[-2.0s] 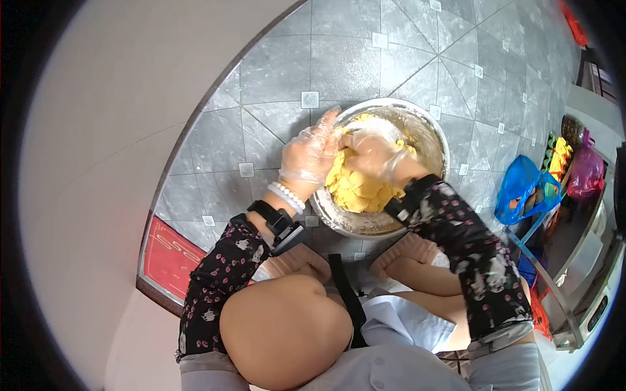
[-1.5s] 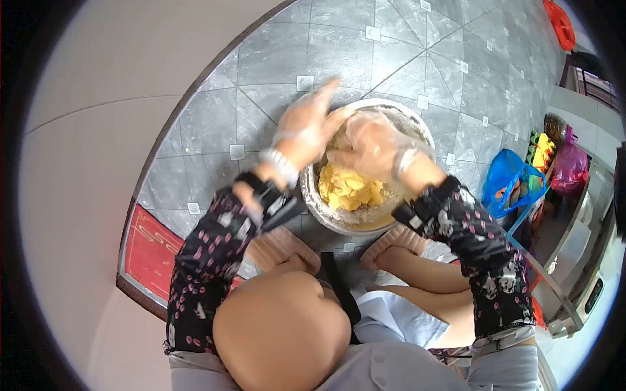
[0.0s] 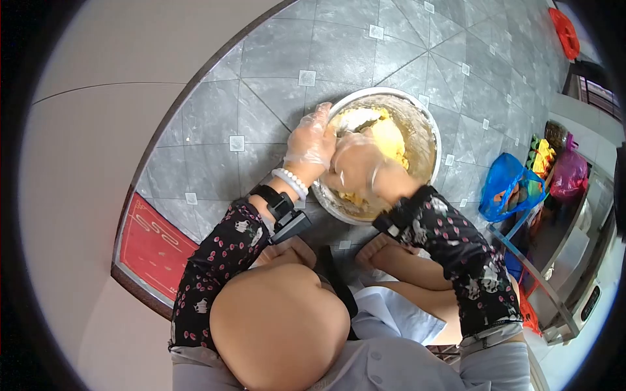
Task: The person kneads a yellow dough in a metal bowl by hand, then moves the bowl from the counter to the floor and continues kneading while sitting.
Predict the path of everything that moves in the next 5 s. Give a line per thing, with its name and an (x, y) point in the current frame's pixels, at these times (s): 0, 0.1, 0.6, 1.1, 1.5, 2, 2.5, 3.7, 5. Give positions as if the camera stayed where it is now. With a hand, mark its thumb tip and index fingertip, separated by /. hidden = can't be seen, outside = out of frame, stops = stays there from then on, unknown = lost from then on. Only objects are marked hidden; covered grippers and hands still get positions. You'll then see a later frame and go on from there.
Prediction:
metal mixing bowl: (374, 156) (375, 155) (387, 143) (385, 125) (377, 153) (379, 150) (380, 152) (385, 148) (388, 147)
yellow dough: (378, 152) (381, 150) (385, 139) (376, 128) (358, 151) (364, 163) (362, 158) (361, 152) (371, 149)
left hand: (329, 129)/(327, 105) (328, 129)/(327, 103) (331, 125)/(326, 105) (325, 116)/(316, 96) (326, 129)/(322, 104) (325, 131)/(324, 105) (329, 140)/(331, 110) (331, 132)/(333, 104) (334, 128)/(334, 102)
right hand: (338, 177)/(343, 168) (349, 178)/(352, 167) (361, 146)/(360, 133) (341, 111)/(343, 101) (367, 108)/(376, 114) (357, 159)/(356, 143) (343, 144)/(340, 131) (370, 144)/(370, 139) (361, 180)/(356, 168)

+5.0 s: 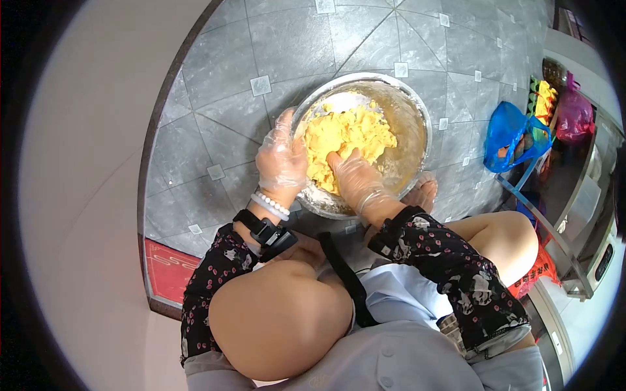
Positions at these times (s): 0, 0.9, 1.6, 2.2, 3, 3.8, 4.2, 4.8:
yellow dough: (346, 141) (328, 133) (355, 143) (343, 137) (360, 145) (340, 144) (348, 148) (350, 135)
left hand: (297, 137)/(290, 109) (286, 119)/(277, 99) (295, 123)/(283, 104) (286, 120)/(274, 99) (291, 126)/(282, 104) (289, 126)/(277, 103) (286, 127)/(275, 105) (293, 125)/(282, 101)
right hand: (345, 174)/(336, 162) (342, 104)/(331, 82) (358, 173)/(353, 157) (336, 132)/(334, 115) (368, 171)/(359, 159) (342, 146)/(338, 132) (332, 188)/(346, 162) (336, 169)/(348, 137)

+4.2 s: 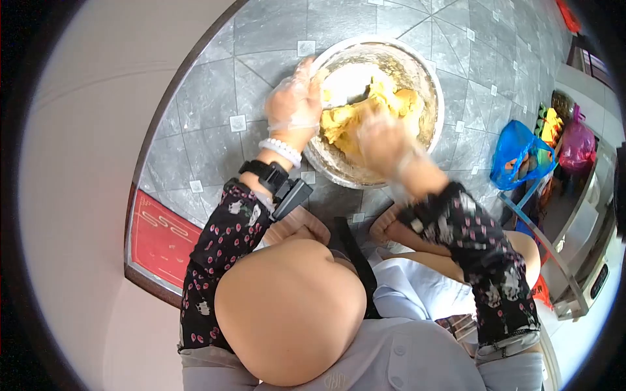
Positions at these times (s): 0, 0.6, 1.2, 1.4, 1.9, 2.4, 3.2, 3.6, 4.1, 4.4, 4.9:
metal mixing bowl: (372, 112) (378, 108) (377, 112) (377, 112) (377, 112) (388, 118) (379, 109) stops
yellow dough: (370, 117) (371, 109) (379, 110) (379, 105) (373, 110) (392, 108) (375, 118) (375, 114) (396, 115) (381, 124) (362, 119)
left hand: (317, 81)/(311, 60) (323, 81)/(319, 57) (367, 141)/(378, 87) (374, 128)/(376, 85) (358, 108)/(360, 88) (397, 121)/(375, 93) (382, 91)/(356, 99) (375, 107)/(347, 87) (382, 125)/(374, 108) (373, 144)/(374, 127) (361, 141)/(364, 119)
right hand: (349, 153)/(365, 132) (355, 136)/(368, 113) (394, 122)/(391, 89) (393, 119)/(389, 89) (390, 106)/(384, 94) (400, 121)/(395, 94) (402, 97)/(402, 105) (396, 90)/(390, 93) (412, 128)/(417, 116) (393, 146)/(396, 125) (370, 141)/(379, 124)

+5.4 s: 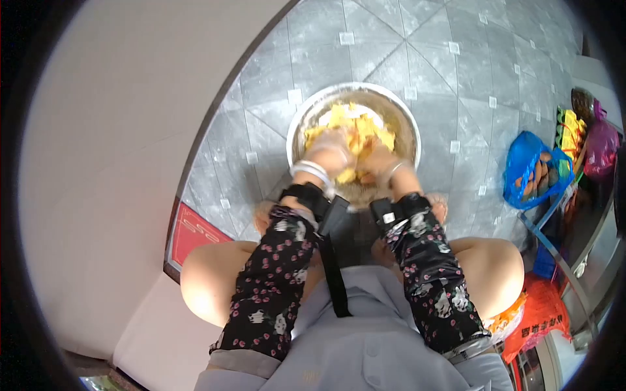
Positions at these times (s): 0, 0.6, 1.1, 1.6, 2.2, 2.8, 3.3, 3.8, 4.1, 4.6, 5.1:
yellow dough: (352, 140) (351, 148) (352, 141) (348, 140) (347, 140) (357, 147) (365, 145) (360, 144) (357, 141) (354, 148) (355, 139)
small pinch of dough: hidden hidden hidden hidden (358, 142) (526, 206) hidden hidden hidden hidden hidden
left hand: (347, 161)/(349, 136) (334, 123)/(341, 126) (339, 147)/(326, 124) (340, 149)/(327, 127) (339, 149)/(326, 126) (340, 145)/(331, 121) (350, 140)/(337, 120) (340, 144)/(324, 121) (335, 133)/(312, 118) (335, 113)/(342, 119) (346, 158)/(337, 101)
right hand: (357, 161)/(367, 144) (366, 107)/(362, 117) (365, 145)/(372, 149) (359, 144)/(363, 143) (357, 142)/(362, 142) (529, 207)/(529, 201) (509, 351)/(511, 352) (559, 225)/(554, 236) (391, 126)/(394, 118) (351, 105)/(346, 119) (350, 165)/(349, 108)

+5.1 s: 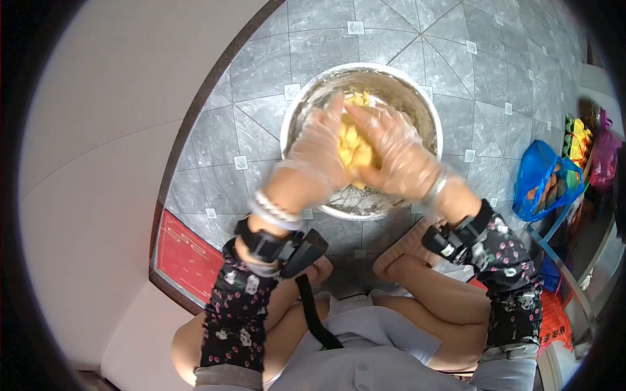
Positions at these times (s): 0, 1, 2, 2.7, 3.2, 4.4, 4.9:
yellow dough: (356, 144) (365, 126) (362, 141) (347, 154) (367, 155) (362, 131) (363, 133)
left hand: (345, 167)/(335, 99) (350, 144)/(351, 107) (346, 146)/(325, 110) (334, 169)/(327, 122) (354, 183)/(353, 168) (341, 124)/(324, 100) (357, 126)/(344, 111)
right hand: (350, 175)/(350, 108) (382, 133)/(378, 111) (391, 137)/(393, 117) (366, 164)/(368, 136) (379, 180)/(378, 166) (378, 103)/(375, 104) (394, 135)/(393, 113)

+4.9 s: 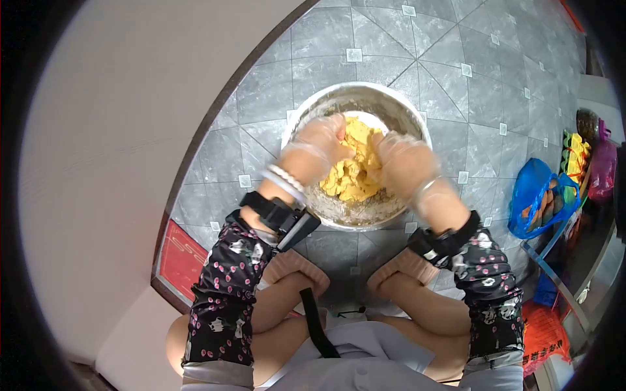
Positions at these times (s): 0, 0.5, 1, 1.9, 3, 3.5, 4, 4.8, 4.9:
metal mixing bowl: (357, 156) (357, 156) (357, 156) (357, 156) (357, 156) (357, 156) (347, 162) (316, 138) (316, 138)
yellow dough: (355, 160) (339, 179) (336, 139) (320, 113) (309, 138) (313, 143) (336, 150) (315, 133) (310, 138)
left hand: (349, 154)/(338, 140) (352, 184)/(347, 166) (331, 138)/(330, 118) (323, 71)/(308, 76) (288, 146)/(281, 114) (309, 151)/(308, 131) (326, 149)/(323, 144) (295, 114)/(295, 97) (295, 129)/(297, 107)
right hand: (383, 162)/(383, 142) (362, 193)/(370, 180) (357, 127)/(363, 120) (336, 58)/(335, 78) (324, 136)/(325, 131) (322, 152)/(318, 131) (335, 142)/(338, 125) (331, 81)/(326, 93) (309, 93)/(312, 101)

